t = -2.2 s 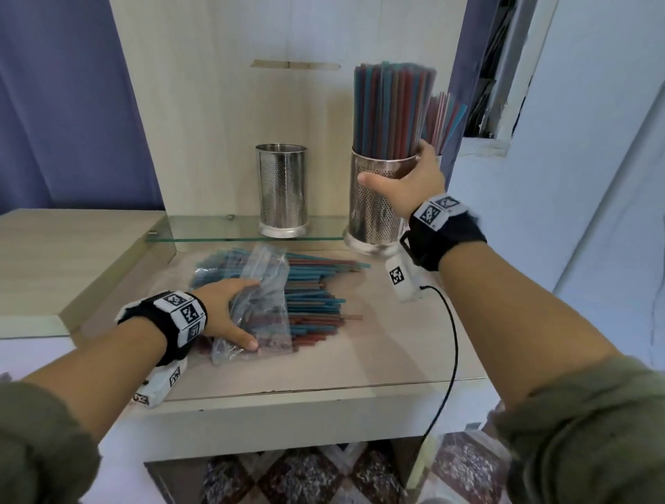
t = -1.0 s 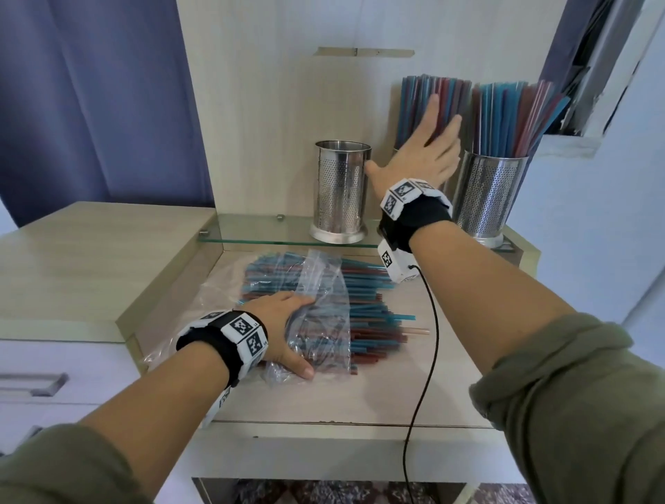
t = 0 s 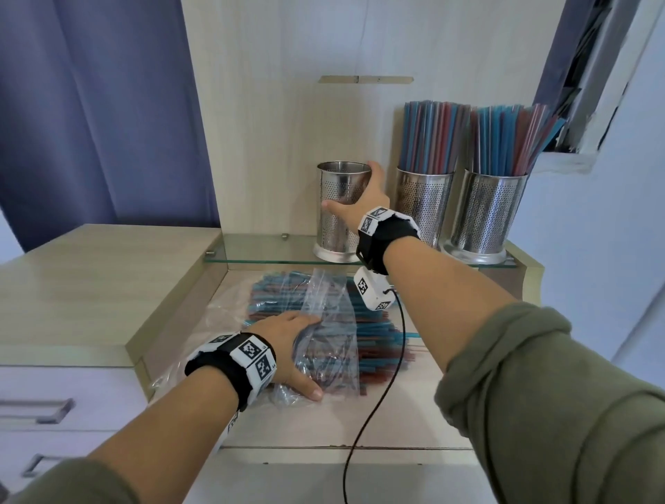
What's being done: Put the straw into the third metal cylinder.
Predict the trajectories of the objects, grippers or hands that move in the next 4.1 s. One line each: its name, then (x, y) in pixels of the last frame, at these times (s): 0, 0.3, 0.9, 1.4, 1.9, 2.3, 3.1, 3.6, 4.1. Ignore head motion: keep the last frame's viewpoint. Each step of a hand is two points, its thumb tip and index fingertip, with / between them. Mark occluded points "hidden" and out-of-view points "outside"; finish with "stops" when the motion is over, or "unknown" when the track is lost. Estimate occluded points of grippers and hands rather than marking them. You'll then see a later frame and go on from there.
perforated metal cylinder: (342, 210) (391, 211) (497, 313) (500, 318) (497, 316) (499, 315) (503, 317) (584, 322) (584, 322)
bunch of mostly blue straws: hidden hidden hidden hidden (379, 293) (370, 298) (387, 227) (386, 156) (476, 246)
left hand: (319, 398)/(319, 314) (321, 398)/(318, 314) (330, 393)/(319, 312) (380, 294)/(364, 268) (376, 303)/(371, 267) (376, 309)/(367, 294) (389, 248)/(381, 246) (411, 183)/(404, 201) (498, 274)/(515, 244)
right hand: (323, 202)/(372, 163) (380, 198)/(434, 152) (487, 313)/(530, 250) (496, 323)/(525, 256) (491, 324)/(522, 262) (494, 325)/(521, 263) (497, 324)/(526, 263) (484, 237)/(496, 179) (454, 235)/(456, 216)

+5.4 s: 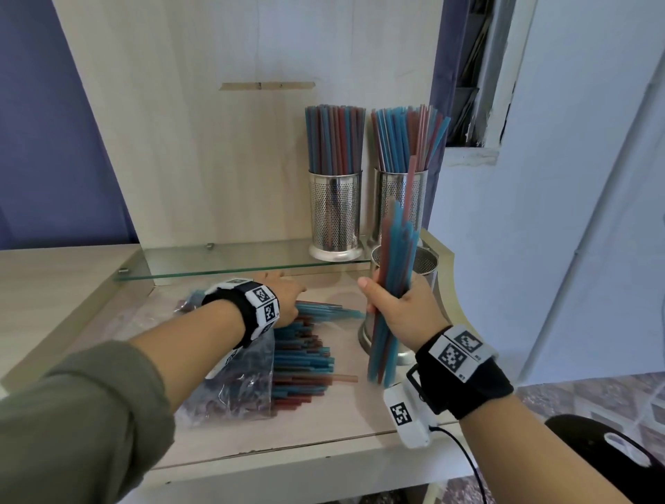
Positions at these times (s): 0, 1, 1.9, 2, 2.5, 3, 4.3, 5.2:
perforated metal cylinder: (403, 303) (403, 303) (403, 303) (403, 303) (403, 303) (403, 303) (416, 297) (411, 306)
bunch of mostly blue straws: (391, 291) (389, 289) (347, 268) (357, 282) (397, 322) (521, 163) (529, 88) (428, 232)
left hand: (294, 305)/(304, 287) (302, 209)/(305, 214) (361, 164)/(312, 81) (390, 184)/(358, 93) (412, 277)/(428, 219) (387, 278)/(372, 230) (419, 308)/(389, 241) (414, 307)/(387, 243)
right hand: (361, 276)/(372, 293) (354, 274)/(363, 278) (329, 299)/(332, 291) (330, 302)/(336, 298) (355, 302)/(365, 309) (441, 153)/(454, 145) (488, 66)/(488, 79) (390, 242)/(384, 240)

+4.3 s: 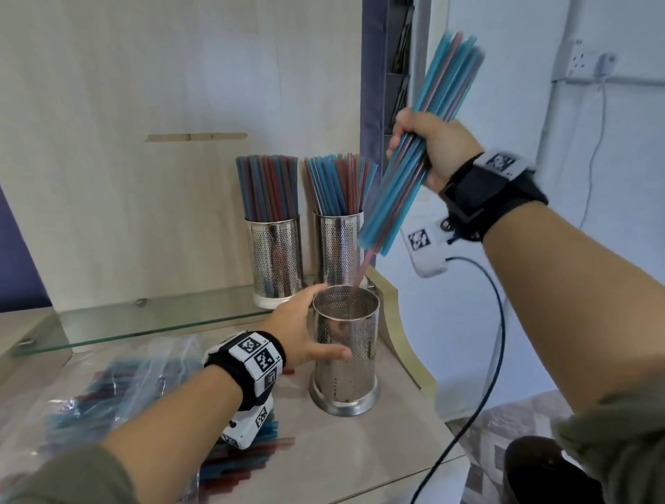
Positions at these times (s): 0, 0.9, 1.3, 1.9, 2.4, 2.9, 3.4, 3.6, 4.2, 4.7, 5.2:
perforated metal cylinder: (346, 349) (346, 357) (343, 360) (334, 365) (333, 364) (334, 363) stops
bunch of mostly blue straws: (420, 149) (345, 287) (325, 298) stops
bunch of red and blue straws: hidden hidden hidden hidden (229, 367) (233, 318) (192, 248) (251, 283) (331, 331) (332, 337) (340, 341)
left hand: (357, 356)/(329, 285) (354, 354)/(327, 287) (299, 370)/(283, 291) (222, 380)/(231, 342) (228, 380)/(225, 363) (250, 320)/(240, 313) (218, 206)/(224, 240) (281, 245)/(287, 249) (245, 367)/(242, 341) (228, 371)/(226, 363) (246, 343)/(242, 330)
right hand: (395, 123)/(396, 135) (324, 289)/(323, 284) (334, 353)/(346, 292) (326, 352)/(351, 289) (328, 353)/(348, 290) (328, 351)/(347, 290) (322, 319)/(384, 264) (241, 351)/(273, 286) (302, 343)/(315, 363) (297, 349)/(314, 366) (308, 346)/(320, 368)

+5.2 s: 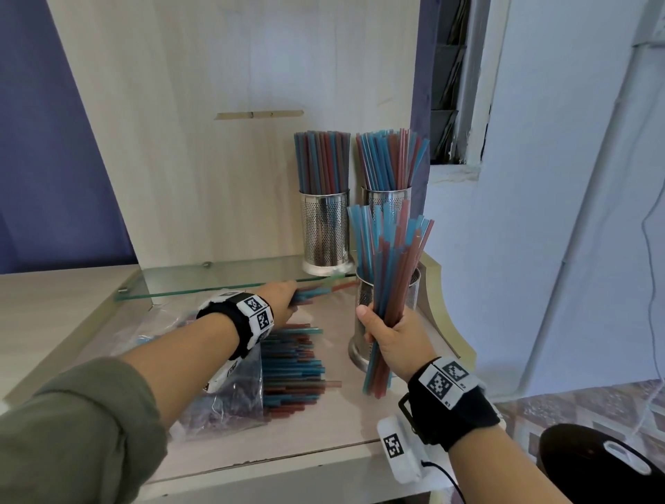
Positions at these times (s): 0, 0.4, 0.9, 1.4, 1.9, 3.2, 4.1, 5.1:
bunch of red and blue straws: (387, 303) (374, 301) (350, 289) (366, 304) (372, 324) (406, 211) (384, 244) (391, 252)
left hand: (298, 303)/(294, 292) (319, 227)/(311, 244) (341, 238)/(347, 236) (353, 189)/(346, 109) (394, 297)/(397, 230) (393, 297)/(367, 254) (388, 300)/(367, 263) (388, 310)/(371, 257)
right hand: (358, 305)/(367, 327) (345, 307)/(354, 323) (306, 313)/(329, 278) (335, 321)/(338, 313) (341, 336)/(346, 333) (372, 222)/(374, 218) (369, 222)/(414, 176) (377, 282)/(385, 252)

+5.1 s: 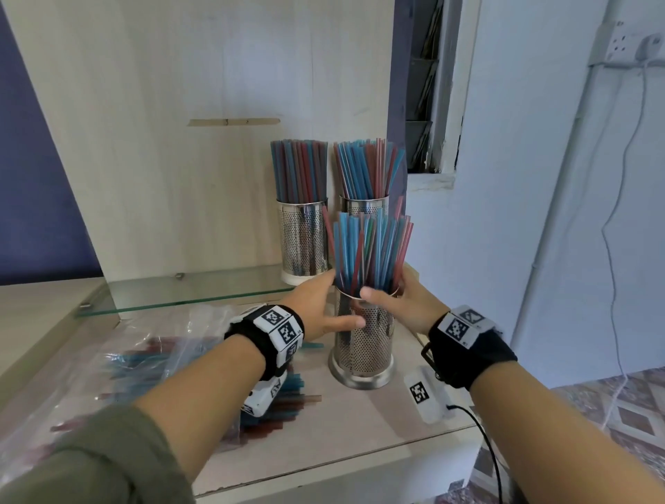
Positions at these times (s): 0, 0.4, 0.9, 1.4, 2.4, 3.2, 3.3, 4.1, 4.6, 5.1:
bunch of teal and brownish-red straws: hidden hidden hidden hidden (264, 366) (240, 253) (226, 236) (326, 328) (350, 329) (351, 329)
left hand: (367, 320)/(350, 266) (270, 352)/(264, 307) (266, 393)/(265, 340) (266, 385)/(260, 364) (290, 374)/(285, 359) (261, 184)/(261, 197) (237, 155)/(237, 178) (344, 275)/(342, 203) (249, 387)/(263, 349) (268, 365)/(259, 355)
right hand: (356, 292)/(364, 261) (358, 319)/(378, 269) (360, 322)/(384, 274) (364, 321)/(387, 276) (366, 326)/(387, 276) (365, 325)/(386, 275) (361, 325)/(385, 268) (293, 331)/(314, 344) (321, 327)/(335, 338) (323, 327)/(337, 340)

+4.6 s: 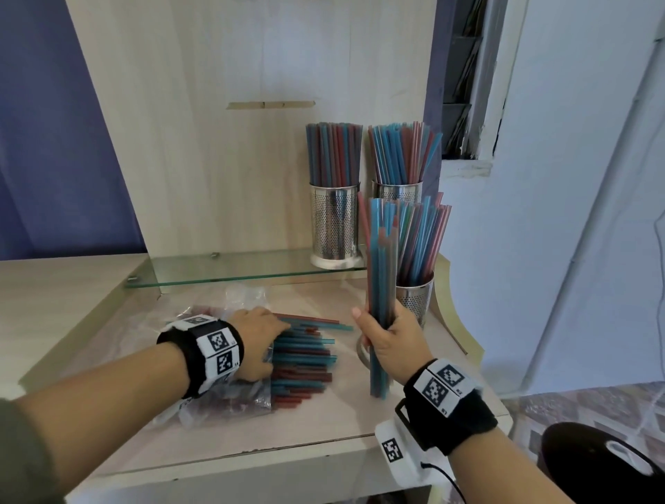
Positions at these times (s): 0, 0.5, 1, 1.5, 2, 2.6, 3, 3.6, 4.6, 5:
bunch of teal and brownish-red straws: (380, 312) (382, 312) (382, 312) (368, 311) (349, 294) (363, 320) (411, 275) (434, 194) (405, 237) (403, 240)
left hand: (280, 362)/(293, 327) (298, 342)/(289, 333) (317, 273)/(308, 264) (351, 214)/(357, 242) (337, 202)/(349, 199) (388, 271)/(387, 232) (404, 238)/(371, 163) (407, 308)/(386, 259) (412, 306)/(381, 254) (409, 309)/(379, 253)
right hand: (352, 309)/(366, 319) (354, 308)/(367, 321) (356, 309)/(370, 324) (324, 333)/(340, 301) (319, 324)/(322, 320) (332, 326)/(340, 330) (374, 281)/(382, 277) (397, 196)/(401, 195) (390, 203)/(459, 151) (383, 244)/(433, 204)

